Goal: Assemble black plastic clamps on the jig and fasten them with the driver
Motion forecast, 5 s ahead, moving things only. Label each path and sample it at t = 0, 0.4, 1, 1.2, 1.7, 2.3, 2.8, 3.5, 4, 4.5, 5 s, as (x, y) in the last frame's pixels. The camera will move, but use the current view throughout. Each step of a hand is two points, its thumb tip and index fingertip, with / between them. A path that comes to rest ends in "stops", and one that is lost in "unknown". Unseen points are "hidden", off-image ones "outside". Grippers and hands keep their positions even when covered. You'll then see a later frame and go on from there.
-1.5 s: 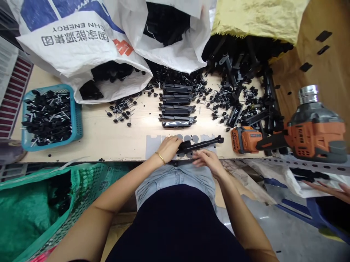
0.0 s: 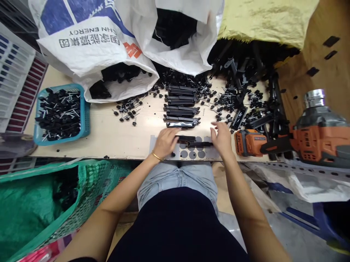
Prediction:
black-headed screw: hidden (126, 118) (155, 132) (160, 133) (161, 133) (161, 134) hidden hidden hidden hidden hidden
black-headed screw: hidden (214, 101) (199, 136) (196, 135) hidden hidden hidden hidden hidden hidden hidden
left hand: (176, 136)/(179, 129) (130, 122)/(129, 117) (156, 133)/(159, 130) (160, 134)/(163, 131) (168, 138)/(171, 136) (164, 135)/(165, 133) (165, 136)/(167, 135) (173, 144)/(172, 136) (187, 155)/(187, 150) (196, 158)/(191, 159) (177, 141)/(189, 150)
right hand: (212, 128)/(209, 123) (214, 105)/(214, 101) (202, 138)/(199, 137) (200, 137)/(193, 137) (193, 138)/(193, 138) (193, 138)/(193, 138) (193, 138)/(192, 137) (194, 145)/(190, 135) (208, 128)/(198, 136) (191, 124)/(191, 138) (192, 128)/(187, 138)

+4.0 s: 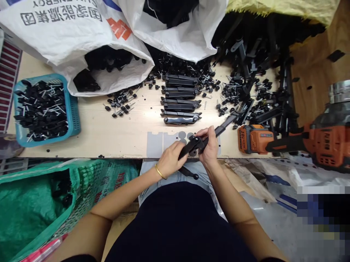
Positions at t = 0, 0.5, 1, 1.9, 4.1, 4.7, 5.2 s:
orange cordless impact driver: (306, 140) (306, 140) (306, 140) (306, 140) (322, 140) (209, 82) hidden
black hinged plastic clamp: (199, 143) (195, 138) (192, 143) (189, 141) (187, 138) (189, 134) (189, 134)
left hand: (188, 155)/(188, 150) (198, 159)/(193, 159) (177, 142)/(190, 150) (178, 136)/(188, 135) (199, 145)/(202, 135) (204, 91)/(197, 79) (209, 91)/(194, 85)
right hand: (212, 127)/(200, 135) (193, 122)/(192, 137) (193, 127)/(188, 138) (191, 124)/(189, 137) (289, 140)/(295, 132) (197, 88)/(197, 85) unknown

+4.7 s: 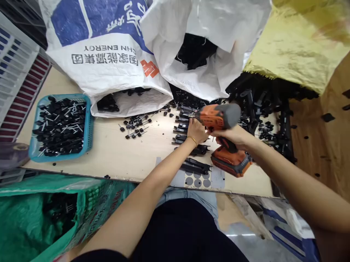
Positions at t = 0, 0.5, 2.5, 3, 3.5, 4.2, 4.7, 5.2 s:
orange cordless impact driver: (223, 135) hidden (202, 166) (202, 193) (238, 163) (247, 146) (253, 134) (249, 143)
left hand: (213, 127)/(207, 115) (217, 128)/(204, 118) (212, 156)/(207, 141) (209, 174)/(205, 157) (203, 157)/(201, 143) (202, 121)/(198, 110) (202, 122)/(198, 110) (202, 125)/(202, 112)

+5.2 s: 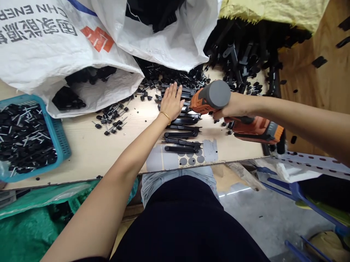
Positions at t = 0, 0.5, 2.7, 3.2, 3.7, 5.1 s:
orange cordless impact driver: (230, 109) (232, 124) (301, 166) (304, 154) (300, 151) (301, 151)
black hinged plastic clamp: (183, 146) (183, 146) (184, 156) (184, 153) (183, 153) (191, 185)
left hand: (185, 101)/(183, 86) (185, 115)/(185, 100) (193, 155)/(193, 148) (196, 153)/(195, 150) (197, 154)/(196, 150) (196, 176)/(191, 165)
right hand: (216, 119)/(210, 114) (219, 133)/(212, 125) (261, 167)/(267, 158) (281, 149)/(287, 142) (268, 153)/(276, 155) (199, 169)/(202, 170)

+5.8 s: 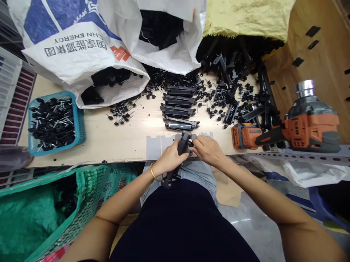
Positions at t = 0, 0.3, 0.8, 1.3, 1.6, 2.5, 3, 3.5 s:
black hinged plastic clamp: (178, 156) (180, 162) (179, 153) (183, 146) (174, 155) (155, 123) (156, 122) hidden
bunch of black plastic clamps: (179, 108) (179, 108) (179, 108) (179, 108) (179, 108) (172, 108) (170, 113) outside
left hand: (187, 153)/(185, 145) (190, 157)/(187, 151) (184, 153)/(183, 141) (183, 150)/(182, 134) (177, 141)/(179, 141) (152, 109)/(158, 109) (161, 108)/(164, 107) outside
right hand: (188, 147)/(194, 147) (188, 148)/(195, 152) (188, 140)/(192, 150) (189, 142)/(188, 150) (188, 124)/(190, 130) (173, 102)/(180, 103) (171, 111)/(180, 106) outside

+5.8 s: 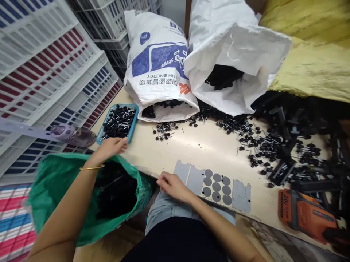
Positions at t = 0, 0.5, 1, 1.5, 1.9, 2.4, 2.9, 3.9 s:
black plastic channel piece: hidden hidden (230, 87) (229, 151) (222, 176) (229, 181) (219, 168) (213, 177)
black plastic clamp lever: hidden hidden hidden (175, 115) (196, 157) (189, 162) (195, 173) (202, 169)
black forked plastic link: hidden hidden hidden (169, 114) (192, 145) (184, 146) stops
right hand: (159, 181)/(160, 185) (224, 104)/(223, 101) (229, 91)/(227, 89) (232, 161)/(235, 149) (231, 187)/(227, 173) (238, 178)/(241, 182) (217, 173)/(222, 166) (212, 181)/(211, 169)

